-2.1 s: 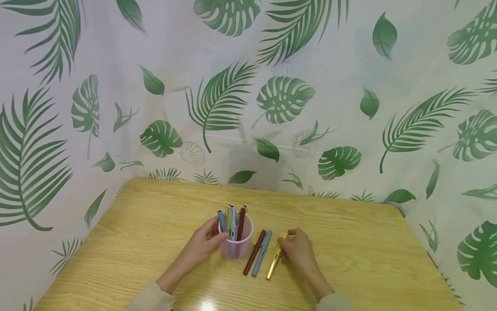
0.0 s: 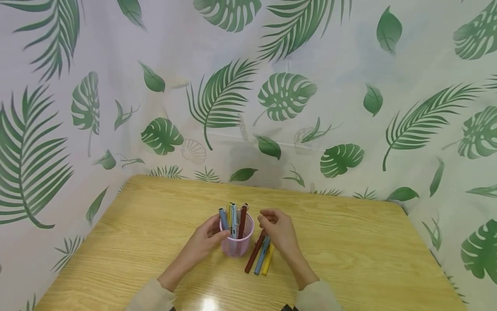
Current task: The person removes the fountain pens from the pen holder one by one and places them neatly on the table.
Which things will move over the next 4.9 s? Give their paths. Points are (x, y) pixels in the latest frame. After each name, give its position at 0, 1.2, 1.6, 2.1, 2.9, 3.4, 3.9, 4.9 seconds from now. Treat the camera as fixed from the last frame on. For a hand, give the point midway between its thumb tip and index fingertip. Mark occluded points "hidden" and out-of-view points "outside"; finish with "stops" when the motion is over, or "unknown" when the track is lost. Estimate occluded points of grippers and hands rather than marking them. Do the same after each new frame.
dark red fountain pen: (242, 225) (241, 226) (244, 224) (250, 216) (280, 208) (305, 219) (312, 226) (297, 244)
right hand: (266, 210) (248, 209) (249, 208) (262, 199) (294, 187) (315, 197) (321, 206) (305, 218)

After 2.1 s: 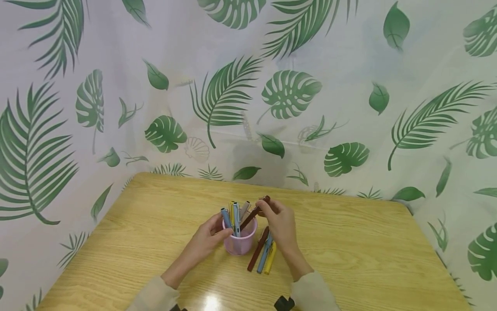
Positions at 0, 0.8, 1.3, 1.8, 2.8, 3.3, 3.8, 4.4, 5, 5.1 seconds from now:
dark red fountain pen: (253, 215) (283, 207) (307, 218) (314, 225) (298, 243) (293, 248) (290, 251) (284, 253) stops
right hand: (265, 197) (297, 186) (319, 196) (324, 205) (308, 217) (303, 219) (299, 221) (294, 222) stops

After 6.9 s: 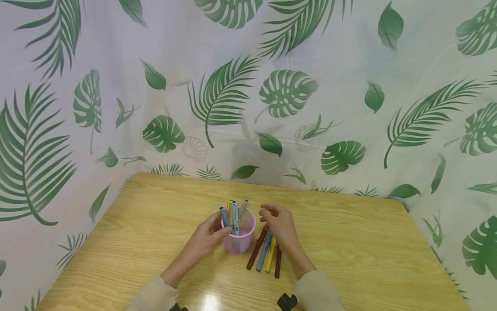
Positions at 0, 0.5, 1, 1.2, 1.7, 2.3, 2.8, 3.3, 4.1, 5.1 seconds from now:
pinkish-grey fountain pen: (241, 213) (241, 213) (241, 214) (242, 215) (246, 213) (257, 209) (269, 206) (289, 206) (313, 220) (314, 236)
right hand: (267, 204) (256, 200) (250, 201) (249, 201) (258, 192) (270, 187) (286, 182) (304, 184) (324, 194) (320, 208)

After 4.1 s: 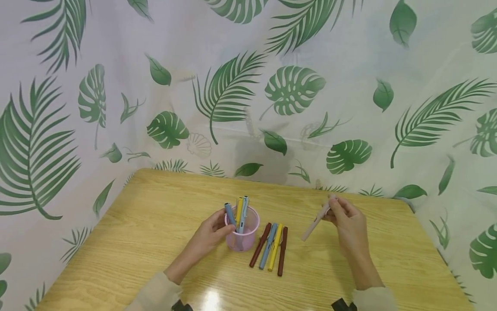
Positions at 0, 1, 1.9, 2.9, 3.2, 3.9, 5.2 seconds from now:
pinkish-grey fountain pen: (318, 219) (319, 235) (308, 246) (294, 252) (292, 253) (291, 253) (290, 237)
right hand: (329, 194) (325, 207) (315, 217) (301, 222) (299, 223) (298, 222) (292, 210)

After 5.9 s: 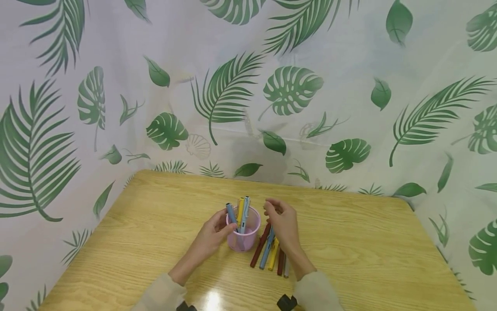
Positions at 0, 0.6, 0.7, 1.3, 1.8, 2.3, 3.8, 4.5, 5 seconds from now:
light blue fountain pen: (245, 217) (245, 217) (245, 217) (244, 218) (248, 216) (258, 209) (300, 204) (323, 214) (331, 220)
right hand: (272, 198) (260, 196) (258, 196) (251, 199) (259, 196) (272, 192) (313, 187) (335, 194) (340, 197)

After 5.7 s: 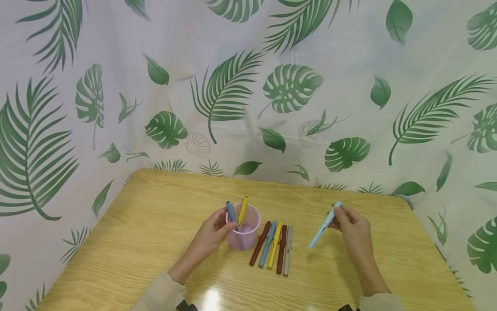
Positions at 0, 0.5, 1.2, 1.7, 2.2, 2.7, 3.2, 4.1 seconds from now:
light blue fountain pen: (325, 225) (321, 230) (311, 240) (305, 245) (303, 247) (300, 250) (298, 251) (294, 250)
right hand: (333, 202) (329, 206) (319, 214) (314, 218) (310, 221) (308, 222) stops

